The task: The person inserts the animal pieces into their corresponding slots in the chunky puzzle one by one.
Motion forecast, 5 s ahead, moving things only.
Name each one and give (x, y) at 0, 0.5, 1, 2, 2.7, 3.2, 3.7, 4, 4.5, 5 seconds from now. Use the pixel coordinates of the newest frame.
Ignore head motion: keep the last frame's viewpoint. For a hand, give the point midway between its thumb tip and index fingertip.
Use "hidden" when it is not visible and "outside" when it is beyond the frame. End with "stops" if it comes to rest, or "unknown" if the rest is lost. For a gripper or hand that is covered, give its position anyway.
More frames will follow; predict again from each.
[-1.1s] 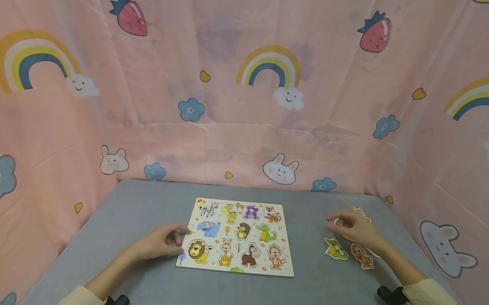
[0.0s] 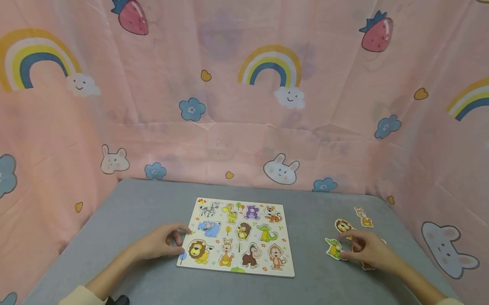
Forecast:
green crocodile puzzle piece: (335, 250) (335, 250) (334, 250) (306, 229) (284, 231) (268, 231) stops
right hand: (343, 245) (341, 247) (341, 246) (312, 228) (291, 228) (278, 228) (273, 232) stops

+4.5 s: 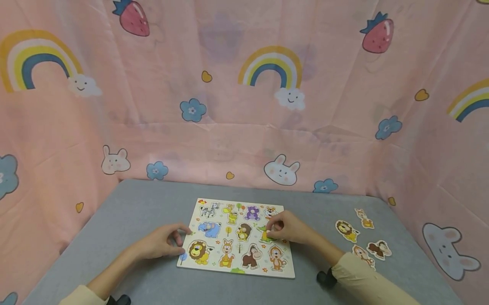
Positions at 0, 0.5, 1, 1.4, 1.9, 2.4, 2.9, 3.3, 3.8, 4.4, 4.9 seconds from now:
right hand: (273, 233) (273, 233) (273, 233) (276, 228) (292, 221) (313, 217) (341, 218) (355, 224) (358, 228) (352, 229) (352, 228)

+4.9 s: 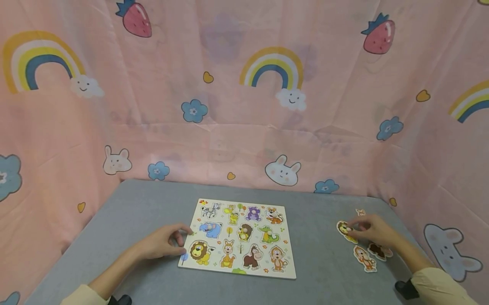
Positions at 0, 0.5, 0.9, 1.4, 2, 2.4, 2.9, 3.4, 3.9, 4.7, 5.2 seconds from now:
yellow lion puzzle piece: (348, 230) (347, 229) (346, 223) (322, 218) (289, 219) (273, 218) (254, 222) (224, 232) (207, 245) (202, 250) (200, 252)
right hand: (353, 228) (353, 227) (352, 221) (329, 216) (296, 217) (279, 217) (260, 221) (232, 230) (216, 242) (211, 248) (209, 250)

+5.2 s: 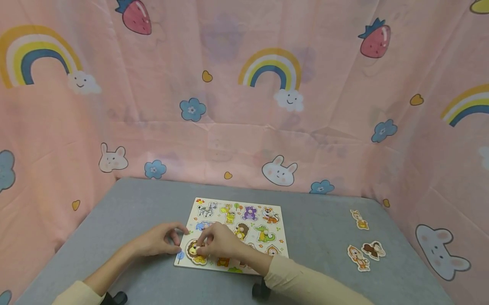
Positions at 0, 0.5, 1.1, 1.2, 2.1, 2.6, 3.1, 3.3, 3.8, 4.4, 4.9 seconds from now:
right hand: (205, 249) (204, 249) (203, 249) (203, 249) (226, 231) (254, 227) (289, 221) (307, 222) (351, 221) (369, 221) (368, 218)

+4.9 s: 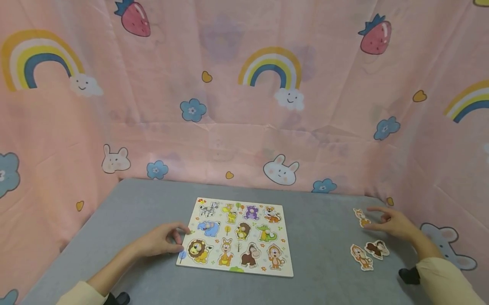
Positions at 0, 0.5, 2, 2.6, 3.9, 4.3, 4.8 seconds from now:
orange kangaroo puzzle piece: (363, 219) (363, 219) (360, 216) (342, 212) (281, 222) (258, 233) (244, 241)
right hand: (371, 217) (369, 217) (367, 215) (347, 210) (287, 221) (266, 231) (252, 240)

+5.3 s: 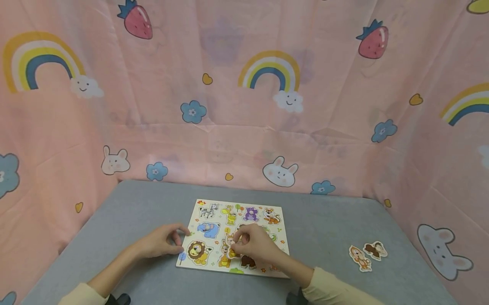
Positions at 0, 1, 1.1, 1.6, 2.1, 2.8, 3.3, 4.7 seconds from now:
right hand: (240, 245) (234, 250) (233, 251) (232, 249) (231, 250) (231, 251) (233, 250) (324, 227)

